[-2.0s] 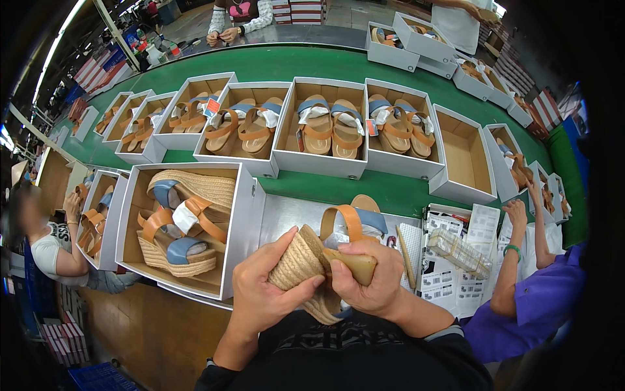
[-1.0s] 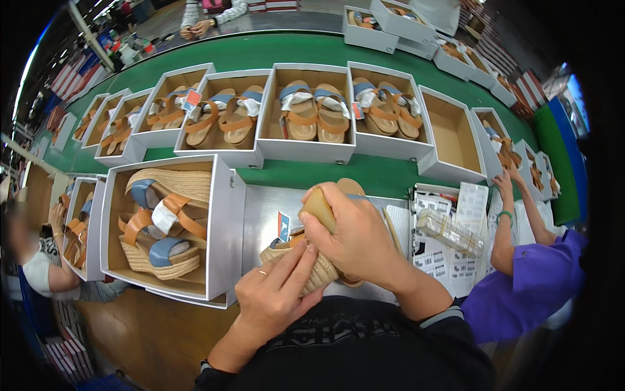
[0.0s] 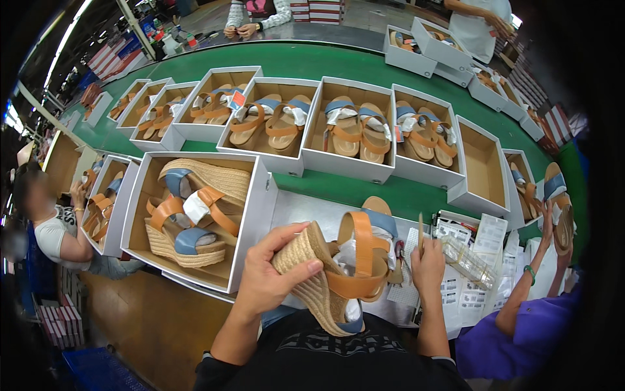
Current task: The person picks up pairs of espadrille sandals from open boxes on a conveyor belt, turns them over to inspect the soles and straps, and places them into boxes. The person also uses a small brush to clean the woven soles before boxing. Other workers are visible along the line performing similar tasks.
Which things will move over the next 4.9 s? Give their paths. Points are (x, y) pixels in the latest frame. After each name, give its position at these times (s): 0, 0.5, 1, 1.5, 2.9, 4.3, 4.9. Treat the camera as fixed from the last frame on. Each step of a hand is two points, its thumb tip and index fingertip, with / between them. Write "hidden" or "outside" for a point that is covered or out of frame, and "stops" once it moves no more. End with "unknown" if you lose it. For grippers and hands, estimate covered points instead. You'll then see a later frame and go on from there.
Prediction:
blue and tan wedge sandal with tag: (330, 277) (343, 277) (334, 280) (324, 280) (307, 245) (308, 232) (306, 219)
pointed wooden stick: (421, 242) (455, 299) (439, 310) (438, 310) (372, 261) (377, 274) (407, 289)
left hand: (318, 265)/(308, 226) (351, 265)/(341, 217) (345, 269)/(336, 223) (338, 275)/(331, 227) (326, 269)/(315, 229) (306, 242)/(307, 226) (315, 266)/(291, 222)
right hand: (418, 249)/(423, 241) (426, 304)/(423, 309) (375, 275)/(388, 291) (407, 332)/(408, 325) (338, 253)/(351, 273) (370, 261)/(367, 268) (403, 282)/(388, 286)

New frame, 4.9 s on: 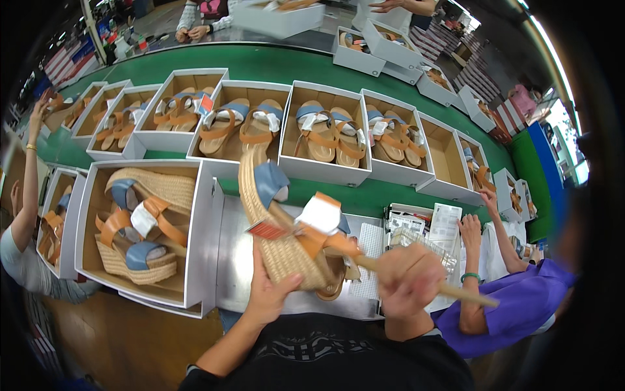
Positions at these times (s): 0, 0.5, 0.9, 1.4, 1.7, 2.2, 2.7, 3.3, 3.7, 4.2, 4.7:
blue and tan wedge sandal with tag: (285, 225) (264, 246) (269, 225) stops
blue and tan wedge sandal: (334, 262) (322, 248) (315, 246) (315, 271) (311, 274) (301, 273) (281, 271) (303, 258) (339, 274) (317, 288) (313, 275)
pointed wooden stick: (420, 281) (346, 206) (331, 202) (405, 229) (435, 231) (421, 209) (386, 217) (362, 216) (352, 226) (344, 234) (340, 249)
left hand: (299, 275)/(263, 230) (253, 293)/(262, 287) (286, 247)/(285, 231) (328, 255)/(325, 228) (327, 262)/(324, 239) (311, 264)/(310, 236) (292, 261)/(287, 234) (312, 230)/(303, 203) (343, 266)/(329, 197) (316, 282)/(303, 220) (293, 265)/(276, 214)
right hand: (415, 274)/(397, 282) (330, 207)/(330, 209) (308, 208)/(307, 198) (401, 215)/(396, 230) (427, 245)/(404, 266) (422, 191)/(406, 219) (371, 211)/(364, 233) (339, 217)/(336, 212) (338, 219)/(310, 221) (339, 241)/(345, 237) (333, 298)/(322, 282)

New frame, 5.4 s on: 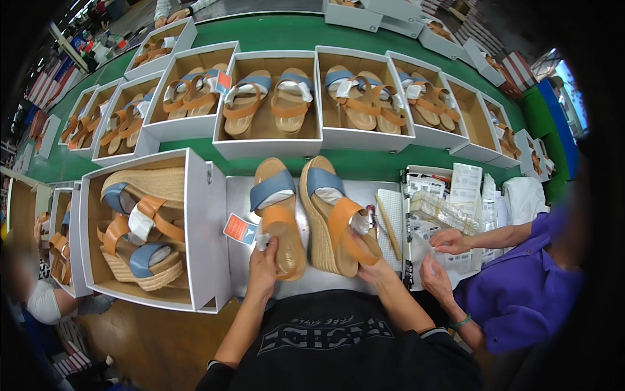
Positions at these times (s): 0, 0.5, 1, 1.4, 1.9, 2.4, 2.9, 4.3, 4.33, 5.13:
blue and tan wedge sandal with tag: (277, 217) (280, 223) (282, 230) (284, 236) (270, 212) (280, 212) (273, 212) (286, 213) (287, 213) (459, 114)
blue and tan wedge sandal: (334, 217) (359, 227) (362, 232) (350, 230) (352, 209) (354, 210) (343, 206) (334, 207) (334, 207) (501, 143)
right hand: (349, 231)/(335, 225) (365, 256)/(341, 240) (375, 239)/(346, 235) (370, 247)/(341, 242) (349, 249)/(381, 207) (354, 251)/(388, 212) (359, 249)/(382, 213) (308, 249)/(320, 229) (308, 246)/(321, 225) (488, 175)/(479, 158)

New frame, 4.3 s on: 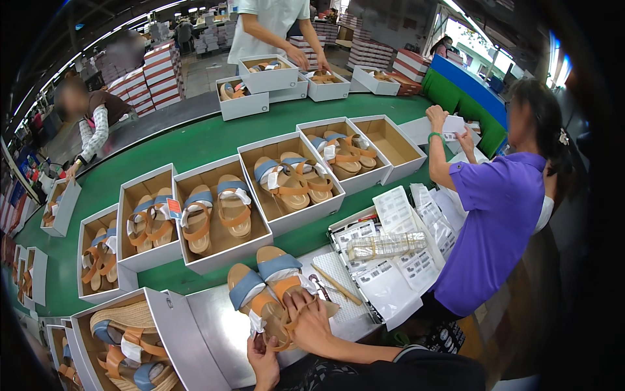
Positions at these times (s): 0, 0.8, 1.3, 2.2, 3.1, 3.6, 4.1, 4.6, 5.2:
blue and tan wedge sandal with tag: (256, 303) (362, 156) (381, 136) (388, 143) stops
blue and tan wedge sandal: (287, 285) (407, 158) (396, 131) (401, 140) stops
blue and tan wedge sandal with tag: (333, 154) (333, 154) (333, 154) (333, 154) (333, 154) (277, 166) (265, 174) (235, 313) (231, 319)
blue and tan wedge sandal: (353, 149) (353, 149) (353, 149) (353, 149) (353, 149) (302, 157) (314, 155) (268, 296) (268, 305)
open white shoebox: (344, 156) (344, 156) (344, 156) (346, 145) (291, 167) stops
left hand: (272, 338)/(261, 328) (272, 331)/(262, 322) (271, 337)/(259, 323) (276, 328)/(265, 317) (279, 334)/(267, 322) (272, 334)/(263, 323) (272, 333)/(262, 322) (263, 358)/(250, 338) (236, 341)/(231, 333)
right hand: (286, 321)/(289, 301) (415, 185)/(401, 176) (400, 139)/(402, 135) (339, 165)/(340, 167) (261, 187)/(272, 189) (291, 160)/(300, 160) (304, 201)/(306, 179) (256, 324)/(268, 324) (279, 330)/(288, 307)

